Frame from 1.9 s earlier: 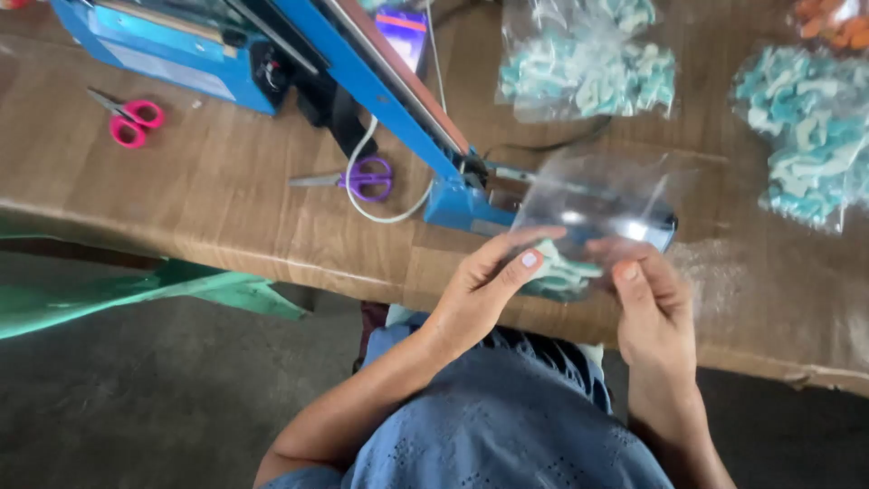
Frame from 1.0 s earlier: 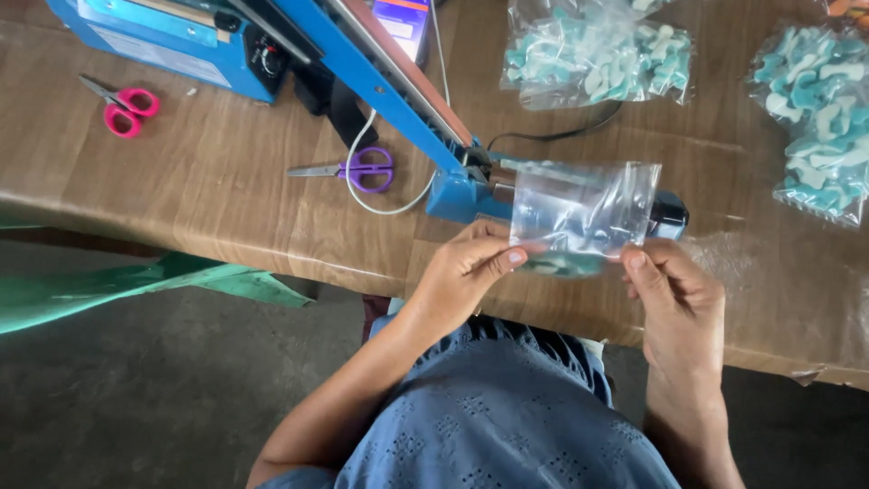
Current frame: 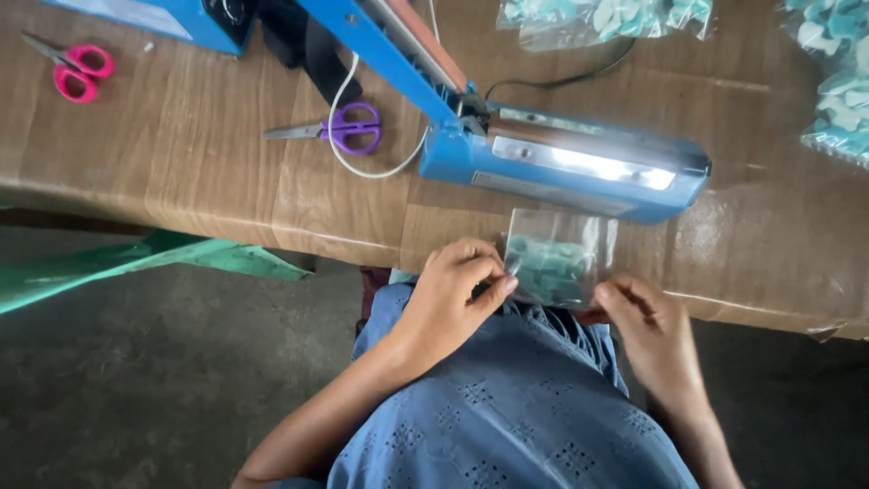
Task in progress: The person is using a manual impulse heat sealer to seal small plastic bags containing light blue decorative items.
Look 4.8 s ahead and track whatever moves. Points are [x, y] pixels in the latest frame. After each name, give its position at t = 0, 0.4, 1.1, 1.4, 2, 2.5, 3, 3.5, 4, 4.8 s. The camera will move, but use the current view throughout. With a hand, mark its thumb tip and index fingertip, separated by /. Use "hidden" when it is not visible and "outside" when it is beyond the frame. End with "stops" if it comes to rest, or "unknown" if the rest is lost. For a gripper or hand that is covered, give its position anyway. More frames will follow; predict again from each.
small clear bag of teal and white pieces: [557, 262] [576, 243] [595, 179] [568, 182] [563, 190] stops
blue impulse heat sealer with hinged arm: [369, 41] [369, 41] [369, 41] [369, 41] [369, 41] [597, 28] [596, 131] [578, 134] [570, 137] [566, 149]
left hand: [513, 279]/[499, 284] [521, 284]/[515, 272] [560, 239]/[560, 201] [554, 220]/[545, 211] [554, 218]/[550, 209] [567, 219]/[535, 230] [553, 227]/[519, 239] [553, 223]/[538, 230] [554, 222]/[538, 230] [554, 214]/[546, 212]
right hand: [603, 295]/[590, 301] [630, 259]/[614, 269] [674, 182]/[655, 193] [648, 110]/[640, 80] [479, 39]/outside outside [683, 150]/[688, 95] [669, 166]/[681, 118] [663, 169]/[677, 124] [658, 175]/[673, 139]

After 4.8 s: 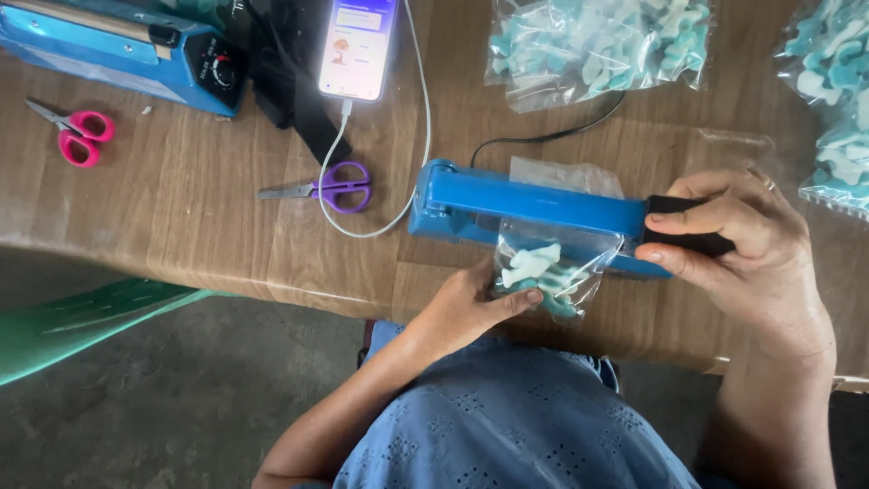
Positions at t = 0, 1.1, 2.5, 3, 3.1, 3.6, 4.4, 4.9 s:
small clear bag of teal and white pieces: [546, 265] [550, 257] [553, 270] [541, 249] [551, 254] [574, 276] [551, 257] [555, 257]
blue impulse heat sealer with hinged arm: [557, 208] [549, 207] [565, 205] [581, 209] [584, 209] [602, 213] [290, 106] [290, 106]
left hand: [537, 295]/[534, 278] [541, 274]/[538, 265] [537, 282]/[542, 263] [522, 263]/[537, 245] [527, 268]/[542, 244] [556, 287]/[563, 283] [544, 278]/[544, 282] [549, 280]/[550, 277]
right hand: [642, 254]/[656, 224] [648, 251]/[653, 225] [670, 251]/[659, 219] unknown

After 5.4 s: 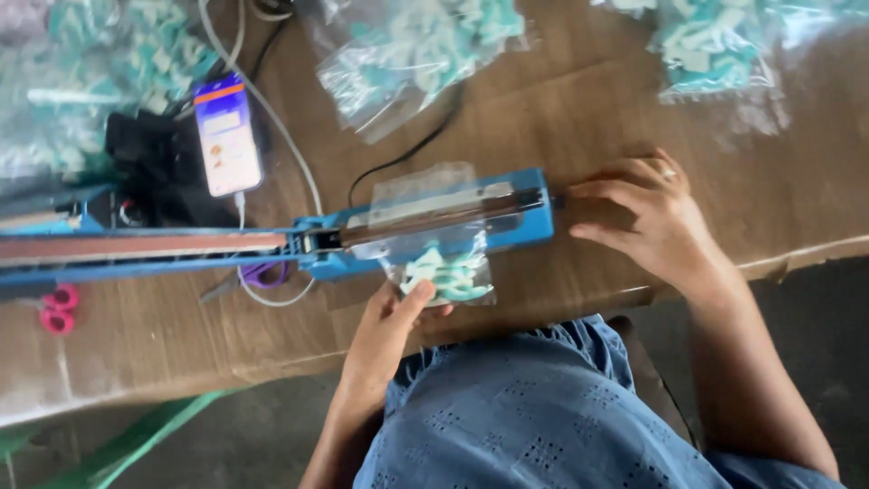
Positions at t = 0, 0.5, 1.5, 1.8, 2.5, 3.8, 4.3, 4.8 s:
small clear bag of teal and white pieces: [437, 261] [435, 258] [432, 262] [450, 279] [426, 264] [697, 60] outside outside
left hand: [429, 281]/[442, 278] [428, 281]/[428, 270] [429, 283]/[441, 279] [425, 289]/[444, 280] [419, 306]/[431, 279] [462, 313]/[480, 275] [433, 288]/[461, 265] [433, 297]/[462, 275]
right hand: [575, 234]/[576, 195] [560, 218]/[571, 192] [415, 295]/[407, 213] [371, 276]/[355, 232] [369, 191]/[378, 196] outside outside outside

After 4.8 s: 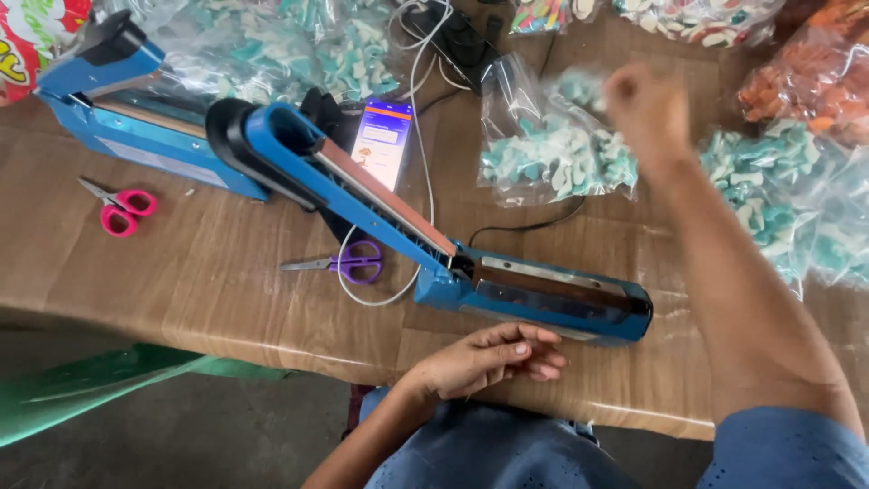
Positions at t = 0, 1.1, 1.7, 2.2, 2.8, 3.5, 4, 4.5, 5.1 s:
small clear bag of teal and white pieces: [577, 91] [539, 305] [563, 313] [571, 314] [540, 328] [519, 353] [537, 363] [568, 328] [535, 323]
left hand: [527, 348]/[556, 340] [535, 362]/[532, 306] [532, 339]/[541, 310] [515, 335]/[534, 333] [502, 359]/[497, 354] [481, 381]/[462, 386] [492, 406]/[497, 361] [527, 377]/[529, 337] [525, 331]/[527, 318]
right hand: [610, 90]/[609, 89] [528, 368]/[552, 324] [623, 335]/[582, 317] [620, 341]/[594, 345] [571, 353]/[572, 370] [547, 382]/[554, 395] [569, 391]/[574, 387] [606, 316]/[605, 329] [521, 301]/[513, 259]

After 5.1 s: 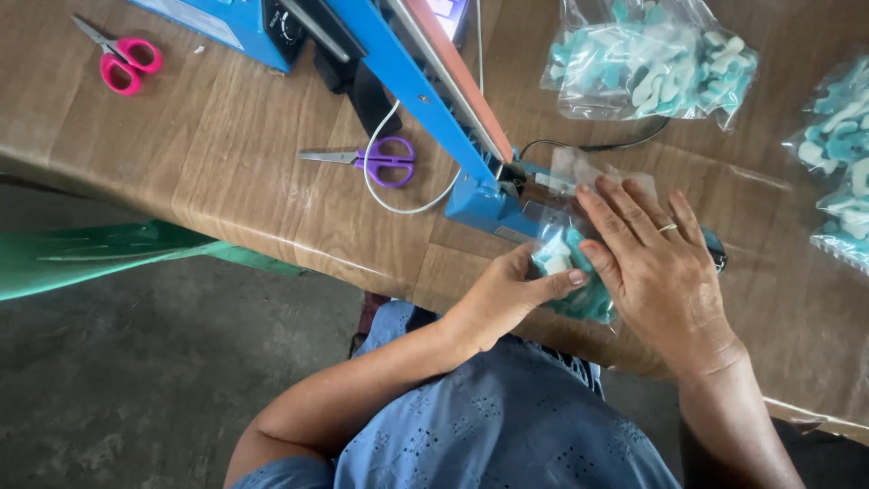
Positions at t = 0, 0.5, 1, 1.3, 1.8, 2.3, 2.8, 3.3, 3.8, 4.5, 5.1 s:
blue impulse heat sealer with hinged arm: [411, 84] [411, 84] [411, 84] [411, 84] [420, 77] [649, 193] [614, 206] [609, 208] [600, 211] [592, 209] [594, 207]
left hand: [581, 275]/[581, 260] [577, 283]/[575, 267] [580, 281]/[577, 275] [579, 280]/[576, 278] [576, 282]/[577, 270] [582, 280]/[574, 281] [578, 282]/[570, 271] [581, 283]/[570, 275] [583, 281]/[574, 274] [576, 281]/[570, 268] [574, 279]/[570, 264]
right hand: [586, 241]/[586, 189] [586, 242]/[602, 190] [556, 230]/[554, 167] [554, 232]/[553, 170] [458, 125]/[419, 15] [796, 235]/[792, 180] [705, 269]/[741, 222] [705, 271]/[742, 226] [697, 274]/[732, 239] [696, 269]/[723, 239] [699, 268]/[724, 239]

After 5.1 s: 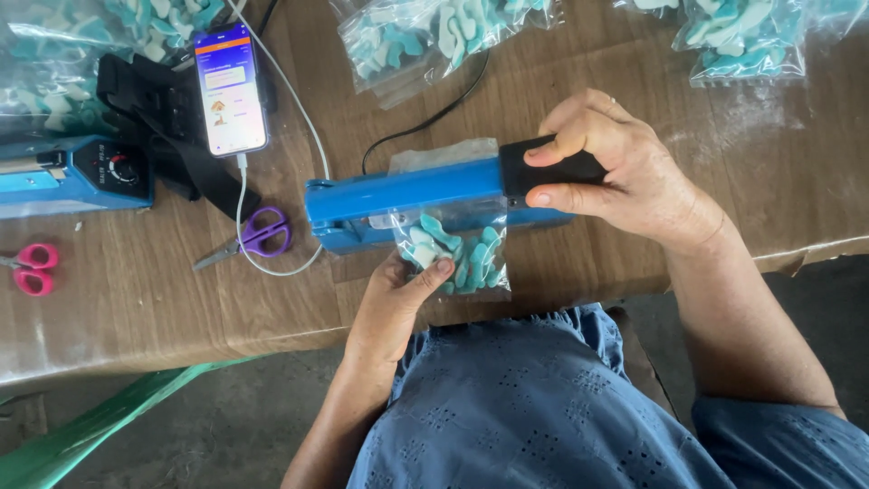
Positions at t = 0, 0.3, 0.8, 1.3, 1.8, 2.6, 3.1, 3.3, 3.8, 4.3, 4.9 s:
small clear bag of teal and white pieces: [452, 242] [453, 241] [453, 242] [445, 248] [442, 246] [445, 242] [423, 245] [431, 245] [432, 240] [441, 239] [442, 241]
blue impulse heat sealer with hinged arm: [432, 186] [431, 186] [433, 189] [450, 179] [451, 179] [164, 144] [68, 211] stops
left hand: [449, 261]/[451, 244] [449, 261]/[454, 245] [447, 263]/[452, 248] [435, 266]/[449, 250] [428, 267]/[447, 244] [435, 269]/[447, 262] [434, 270]/[444, 254] [435, 268]/[443, 258] [441, 268]/[449, 243] [432, 269]/[443, 254] [431, 277]/[447, 254]
right hand: [535, 199]/[534, 163] [537, 198]/[536, 162] [540, 199]/[538, 165] [563, 198]/[555, 145] [563, 192]/[550, 143] [262, 178]/[144, 79] [389, 269]/[370, 184] [431, 252]/[418, 169] [391, 280]/[381, 197] [504, 228]/[502, 195] [388, 164]/[377, 146]

